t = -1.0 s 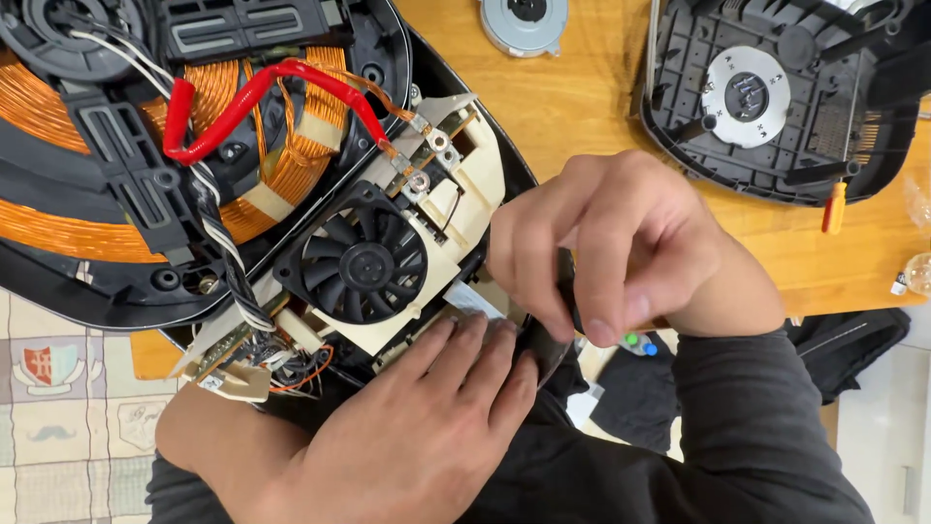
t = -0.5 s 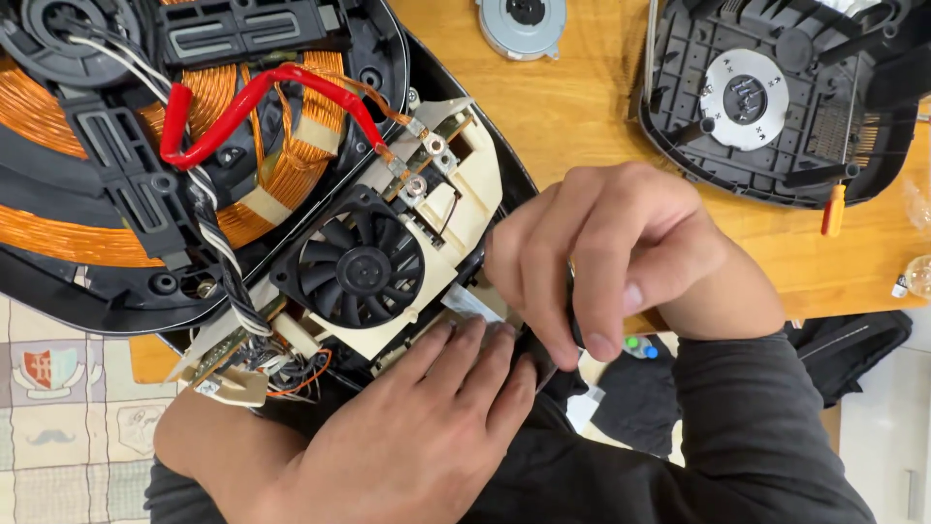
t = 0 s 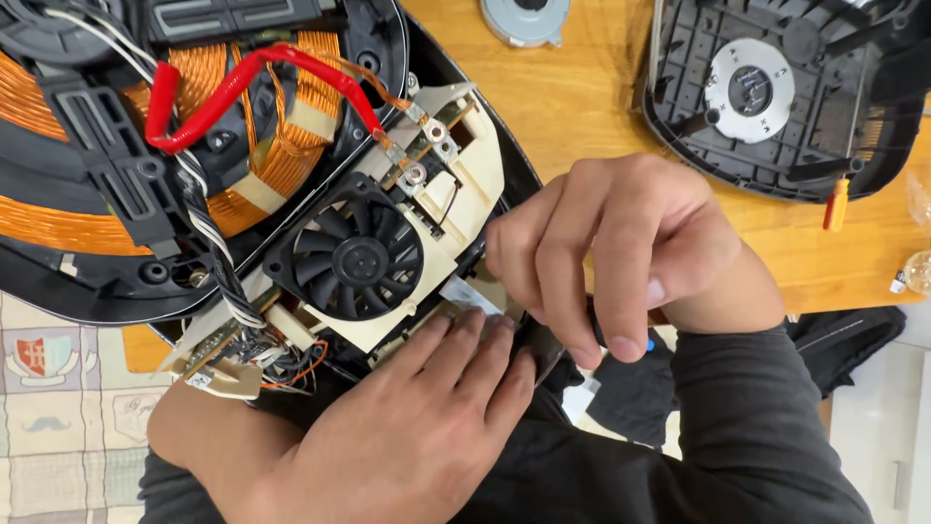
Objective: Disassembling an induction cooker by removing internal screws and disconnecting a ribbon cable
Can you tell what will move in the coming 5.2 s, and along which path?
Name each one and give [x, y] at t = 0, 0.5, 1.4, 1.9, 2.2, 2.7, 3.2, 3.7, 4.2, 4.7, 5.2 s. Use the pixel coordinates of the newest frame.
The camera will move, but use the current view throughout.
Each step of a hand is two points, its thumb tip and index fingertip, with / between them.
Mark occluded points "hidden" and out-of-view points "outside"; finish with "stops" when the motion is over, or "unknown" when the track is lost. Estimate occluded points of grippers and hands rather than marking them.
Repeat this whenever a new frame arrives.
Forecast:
black-handled screwdriver: [592, 320] [580, 317] [579, 318] [586, 318] [582, 324] [581, 322] [570, 314] [581, 325] [583, 324] [583, 319] [587, 335]
right hand: [624, 310]/[628, 362] [632, 318]/[624, 359] [631, 326]/[624, 360] [645, 355]/[628, 362] [625, 311]/[622, 366] [633, 319]/[627, 365] [619, 333]/[607, 363] [631, 348]/[621, 362] [634, 360]/[616, 374] [631, 335]/[624, 366] [639, 330]/[626, 375]

